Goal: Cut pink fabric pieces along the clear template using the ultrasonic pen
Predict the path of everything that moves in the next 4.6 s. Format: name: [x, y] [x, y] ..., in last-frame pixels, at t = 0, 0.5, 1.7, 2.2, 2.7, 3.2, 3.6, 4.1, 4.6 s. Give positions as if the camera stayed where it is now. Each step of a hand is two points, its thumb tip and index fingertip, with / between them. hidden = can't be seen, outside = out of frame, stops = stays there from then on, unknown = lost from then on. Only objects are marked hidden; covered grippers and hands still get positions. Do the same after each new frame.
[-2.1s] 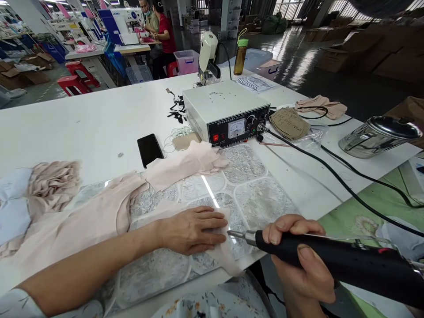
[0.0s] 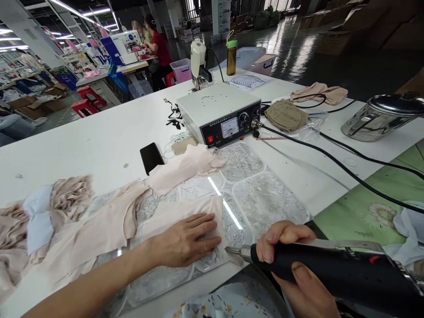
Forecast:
black ultrasonic pen: [325, 269] [320, 269] [312, 268] [309, 263] [307, 262] [303, 258] [298, 255] [296, 246] [294, 242]
left hand: [211, 254]/[221, 242] [210, 258]/[218, 244] [211, 263]/[223, 249] stops
right hand: [297, 255]/[288, 248] [300, 256]/[289, 247] [297, 261]/[285, 248] [293, 258]/[284, 245] [285, 255]/[280, 248] [279, 249]/[275, 242] [274, 245]/[270, 243] [274, 235]/[270, 229] [267, 232]/[265, 226]

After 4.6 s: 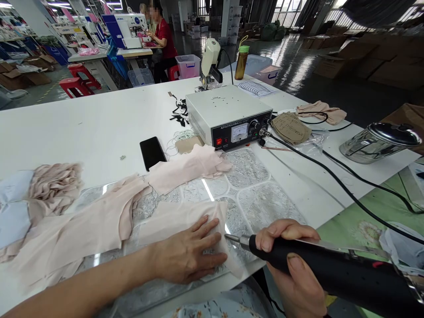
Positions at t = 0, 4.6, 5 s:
black ultrasonic pen: [323, 263] [354, 286] [360, 286]
wide pink fabric piece: [176, 227] [150, 267] [150, 267]
left hand: [213, 271]/[225, 259] [206, 217]/[206, 211] [207, 210]/[209, 215]
right hand: [292, 249]/[288, 242] [365, 278]/[344, 260] [370, 280]/[349, 256]

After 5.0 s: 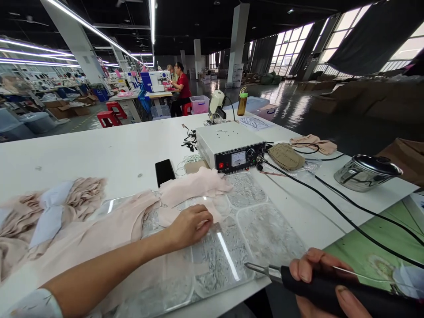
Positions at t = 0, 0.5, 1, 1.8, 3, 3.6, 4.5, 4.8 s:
black ultrasonic pen: [338, 293] [347, 296] [336, 271] [316, 247] [312, 246] [308, 242] [303, 239] [295, 238]
narrow pink fabric strip: [192, 215] [204, 238] [203, 236] [201, 237] stops
left hand: [210, 223]/[211, 229] [220, 257]/[225, 255] [224, 248]/[233, 245] [221, 248]/[231, 244] stops
right hand: [344, 285]/[329, 266] [342, 283]/[329, 263] [326, 262]/[317, 244] [306, 243]/[302, 229] [309, 242]/[305, 230] [303, 238]/[300, 230] [298, 234]/[296, 227] [286, 234]/[284, 227]

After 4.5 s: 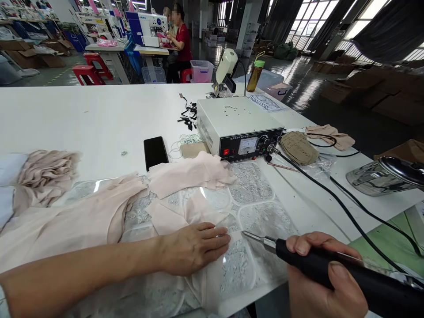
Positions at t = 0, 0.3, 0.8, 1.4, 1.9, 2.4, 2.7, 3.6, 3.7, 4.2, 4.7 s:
black ultrasonic pen: [336, 269] [328, 270] [324, 270] [327, 278] [335, 278] [330, 283] [332, 284] [320, 281] [318, 280] [316, 279] [334, 290]
left hand: [218, 257]/[230, 249] [218, 257]/[230, 248] [218, 257]/[231, 249] [217, 258]/[230, 250] [218, 259]/[230, 252] [209, 270]/[219, 262] [209, 272]/[218, 264] [210, 269]/[217, 265] [210, 269]/[217, 264] [210, 269]/[216, 264] [211, 279]/[217, 268]
right hand: [328, 262]/[325, 250] [313, 259]/[310, 249] [310, 256]/[308, 249] [315, 263]/[311, 258] [322, 266]/[320, 257] [333, 274]/[329, 268] [330, 272]/[329, 265] [319, 273]/[314, 262] [314, 270]/[311, 259] [310, 269]/[307, 259] [338, 283]/[331, 274]

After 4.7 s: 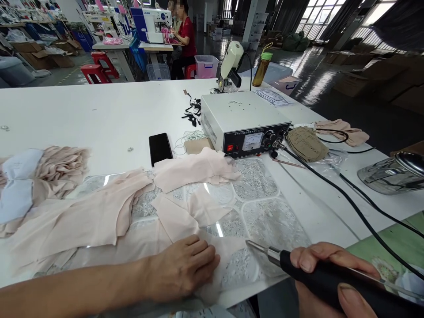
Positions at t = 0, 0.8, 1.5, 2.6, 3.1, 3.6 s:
black ultrasonic pen: [338, 285] outside hidden hidden outside outside
narrow pink fabric strip: [197, 233] [207, 233] [206, 229] [203, 227] stops
left hand: [213, 270]/[220, 260] [228, 274]/[240, 263] [227, 274]/[240, 265] [225, 280]/[246, 266] stops
right hand: [342, 278]/[335, 269] outside unknown

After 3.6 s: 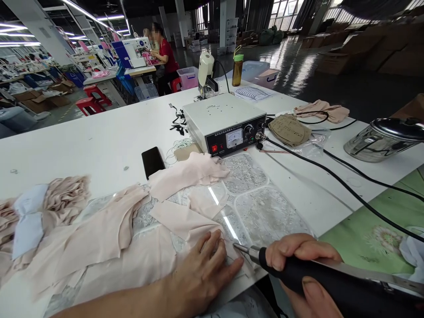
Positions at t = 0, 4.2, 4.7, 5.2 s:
black ultrasonic pen: [328, 282] hidden hidden [327, 302]
left hand: [227, 275]/[242, 258] [230, 264]/[226, 251] [227, 265]/[221, 257] [225, 265]/[221, 257]

